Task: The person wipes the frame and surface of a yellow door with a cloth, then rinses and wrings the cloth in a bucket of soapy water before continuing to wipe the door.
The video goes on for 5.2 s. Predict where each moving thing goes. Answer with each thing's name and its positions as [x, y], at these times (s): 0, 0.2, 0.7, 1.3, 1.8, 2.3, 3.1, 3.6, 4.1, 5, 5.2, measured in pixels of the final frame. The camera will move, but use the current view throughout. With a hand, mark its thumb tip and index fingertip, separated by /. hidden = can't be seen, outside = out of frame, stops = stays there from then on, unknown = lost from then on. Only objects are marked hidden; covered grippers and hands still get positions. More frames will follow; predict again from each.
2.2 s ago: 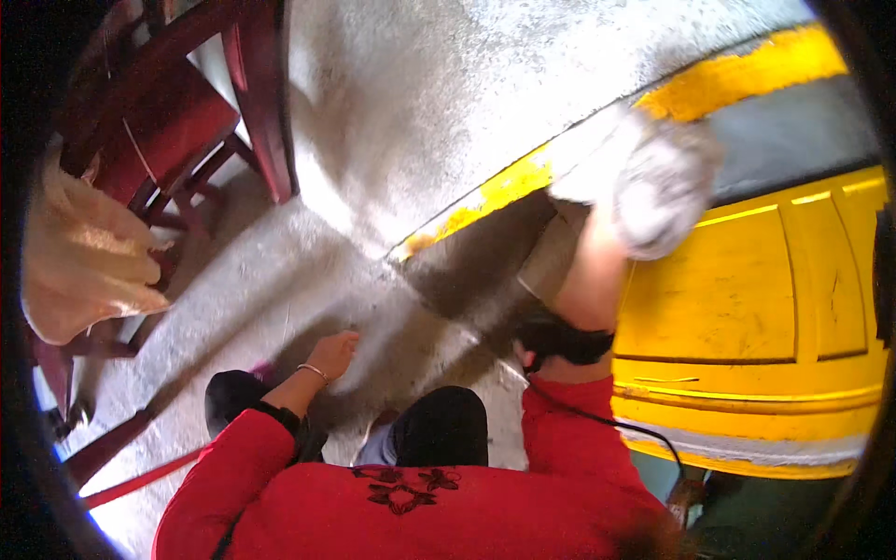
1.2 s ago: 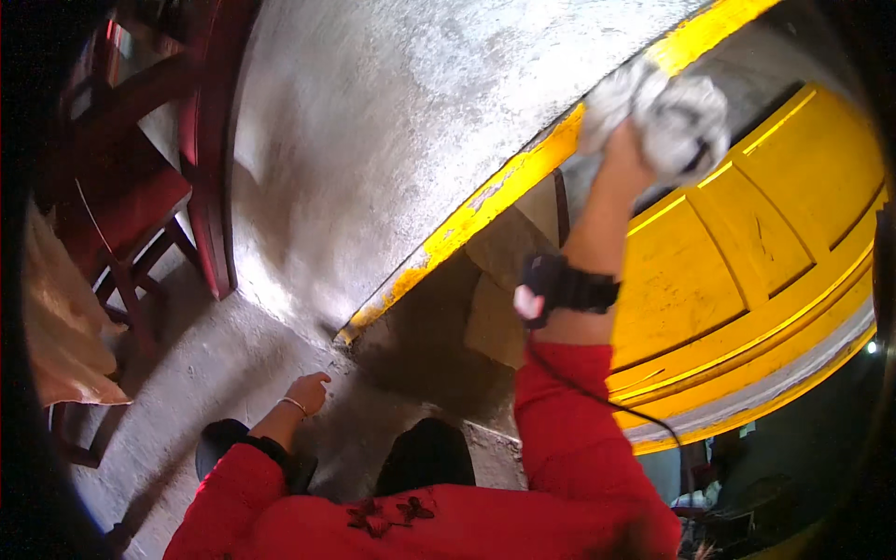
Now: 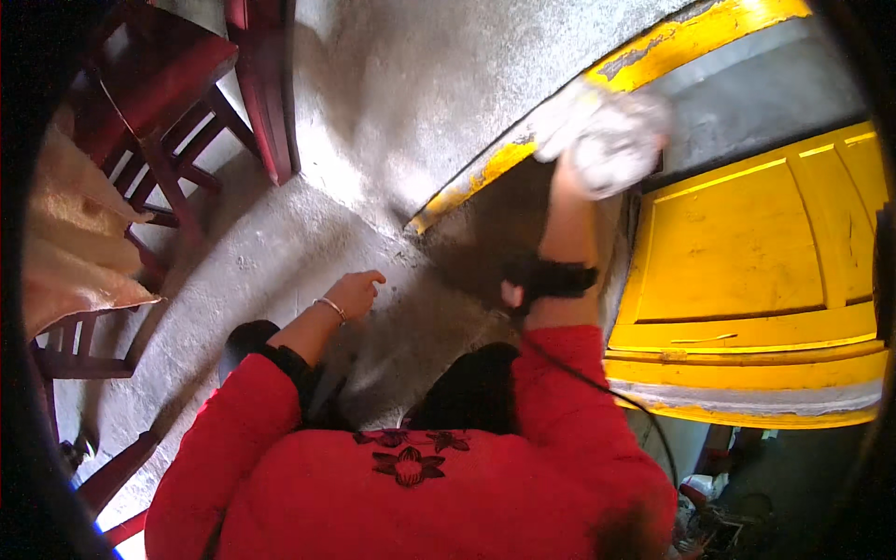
grey-white cleaning cloth: [605, 137] [609, 146] [552, 165] [471, 220] [451, 232] [522, 174] [536, 177] [676, 92] [696, 66] [625, 207] [600, 205]
left hand: [372, 287]/[382, 281] [377, 289]/[387, 282] [382, 294]/[395, 286] [378, 293]/[387, 281] [357, 300]/[369, 289] [371, 294]/[383, 283] [387, 286]/[400, 275] [374, 285]/[385, 274] [380, 280]/[390, 275] [399, 273]/[406, 266] [376, 276]/[385, 270]
right hand: [576, 115]/[594, 133] [594, 103]/[617, 107] [536, 148]/[573, 148] [472, 193]/[477, 191] [441, 214]/[468, 191] [504, 154]/[535, 144] [547, 146]/[558, 154] [667, 59]/[681, 58] [703, 40]/[720, 47] [643, 183]/[655, 164] [626, 167]/[625, 169]

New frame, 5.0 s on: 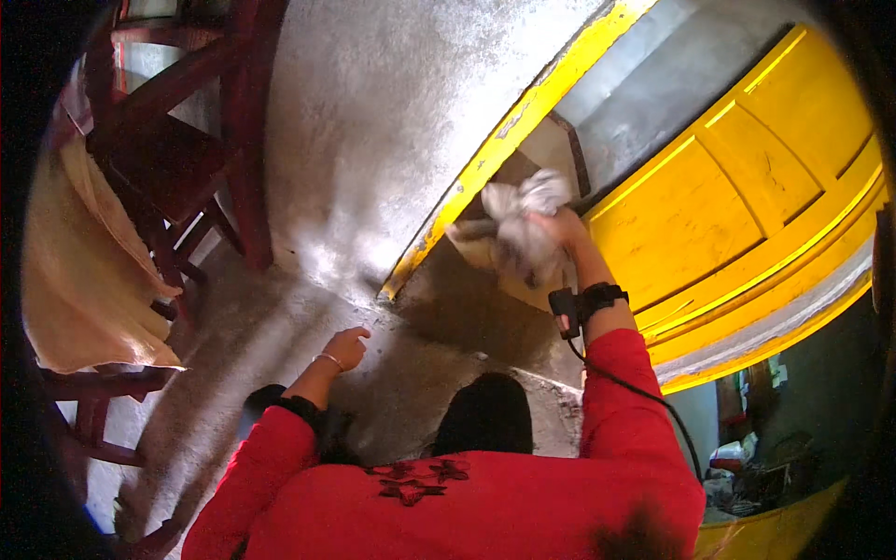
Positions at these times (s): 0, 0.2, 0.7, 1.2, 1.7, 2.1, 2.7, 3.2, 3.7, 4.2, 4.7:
grey-white cleaning cloth: [522, 227] [504, 233] [608, 33] [548, 88] [507, 126] outside [595, 3] [577, 31] outside [455, 183] [541, 82]
left hand: [363, 342]/[367, 336] [344, 353]/[350, 346] [345, 351]/[347, 342] [348, 355]/[353, 348] [350, 354]/[353, 344] [383, 230]/[397, 210] [492, 34]/outside [485, 35]/outside [484, 31]/outside [499, 29]/outside [508, 30]/outside
right hand: [529, 202]/[535, 185] [512, 196]/[515, 198] outside [545, 81]/[560, 45] [514, 113]/[516, 76] outside outside [582, 17]/[606, 7] outside [475, 146]/[477, 139] [555, 88]/[563, 79]

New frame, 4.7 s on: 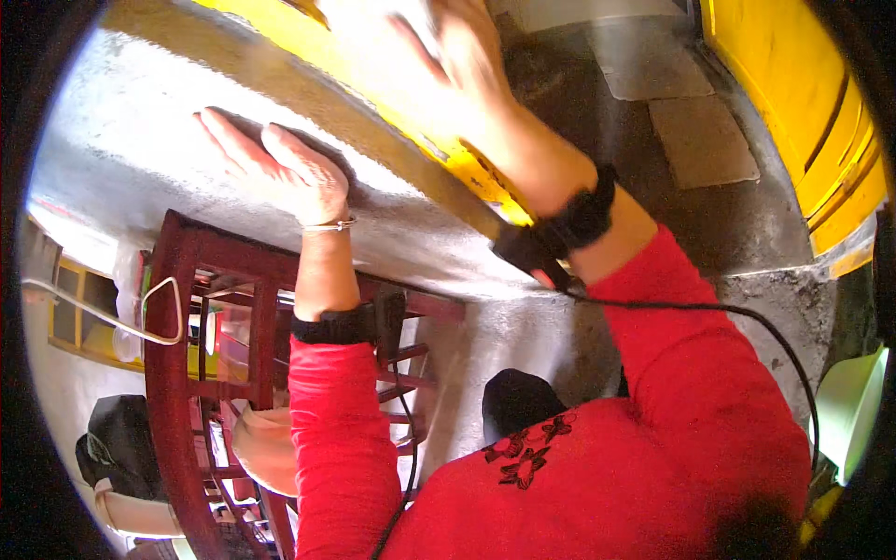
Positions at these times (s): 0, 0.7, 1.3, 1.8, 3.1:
grey-white cleaning cloth: [392, 49] [451, 89] [506, 170] [566, 247] [520, 193]
left hand: [275, 119]/[207, 108] [272, 129]/[203, 113] [262, 139]/[198, 126] [255, 136]/[194, 123] [243, 143]/[195, 131]
right hand: [404, 36]/outside [465, 65]/[458, 44] [505, 120]/[500, 137] [558, 207]/[555, 220] [515, 183]/[526, 174]

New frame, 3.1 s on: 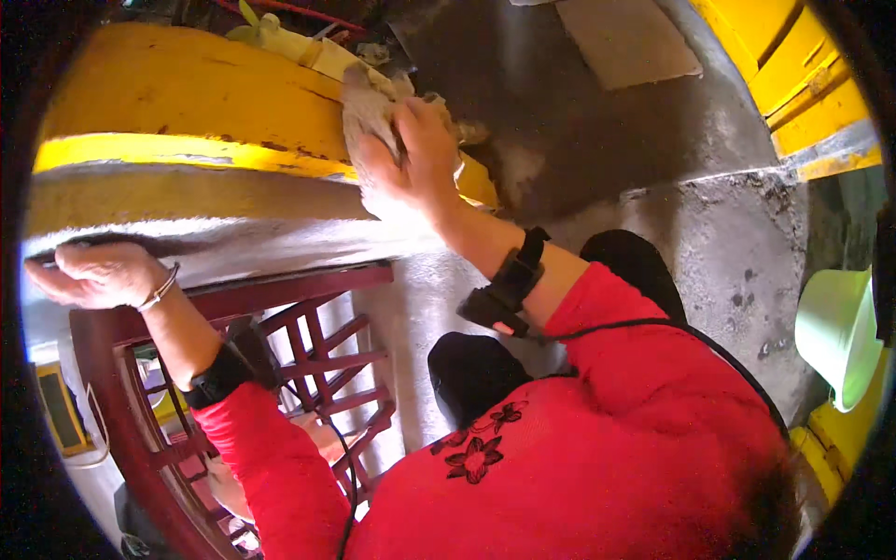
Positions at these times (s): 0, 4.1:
grey-white cleaning cloth: [381, 140] [456, 250]
right hand: [369, 131]/[386, 114] [473, 230]/[461, 216]

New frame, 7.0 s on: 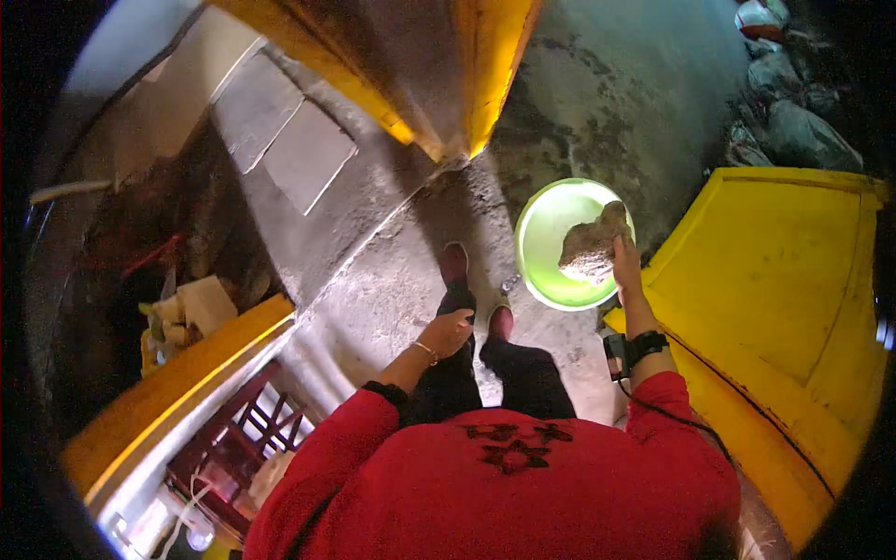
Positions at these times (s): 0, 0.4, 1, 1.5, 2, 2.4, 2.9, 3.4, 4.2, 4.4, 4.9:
grey-white cleaning cloth: [592, 245] [569, 229] [575, 238] [555, 265] [568, 248] [544, 260] [553, 257] [539, 252] [551, 263] [549, 251] [543, 254]
left hand: [470, 325]/[471, 311] [525, 305]/[526, 294] [551, 269]/[542, 260] [545, 258]/[556, 255] [543, 258]/[528, 248] [523, 236]/[542, 244] [543, 239]/[536, 240] [542, 242]/[533, 237] [542, 254]/[535, 252] [541, 249]/[527, 241] [542, 255]/[526, 239]
right hand: [617, 233]/[616, 227] [578, 236]/[579, 215] [570, 248]/[566, 237] [545, 262]/[554, 256] [563, 249]/[569, 244] [542, 278]/[539, 266] [569, 265]/[577, 258] [553, 267]/[562, 255] [558, 250]/[560, 244] [575, 248]/[582, 240] [562, 269]/[567, 262]

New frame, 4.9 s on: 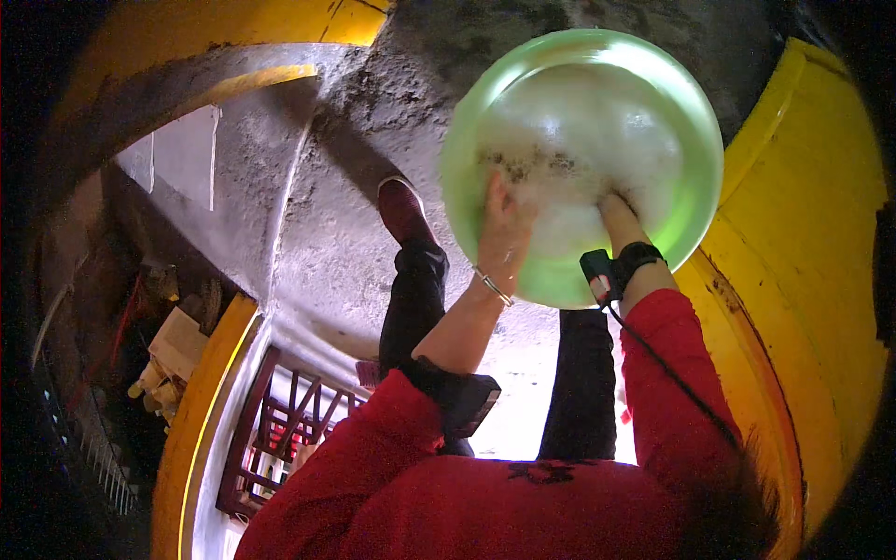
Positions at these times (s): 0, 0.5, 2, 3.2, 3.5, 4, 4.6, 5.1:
grey-white cleaning cloth: [539, 171] [540, 231] [544, 213] [557, 258] [580, 248] [599, 246] [592, 259] [584, 260]
left hand: [529, 199]/[496, 165] [512, 181]/[545, 188] [544, 218]/[541, 188] [583, 245]/[567, 222] [550, 217]/[579, 214] [542, 189]/[583, 192] [602, 283]/[601, 252] [600, 314]/[617, 294]
right hand: [577, 177]/[584, 164] [524, 277]/[535, 248] [547, 187]/[542, 174] [592, 266]/[579, 246] [627, 209]/[618, 182] [643, 236]/[633, 200] [613, 224]/[575, 218] [621, 255]/[582, 251]

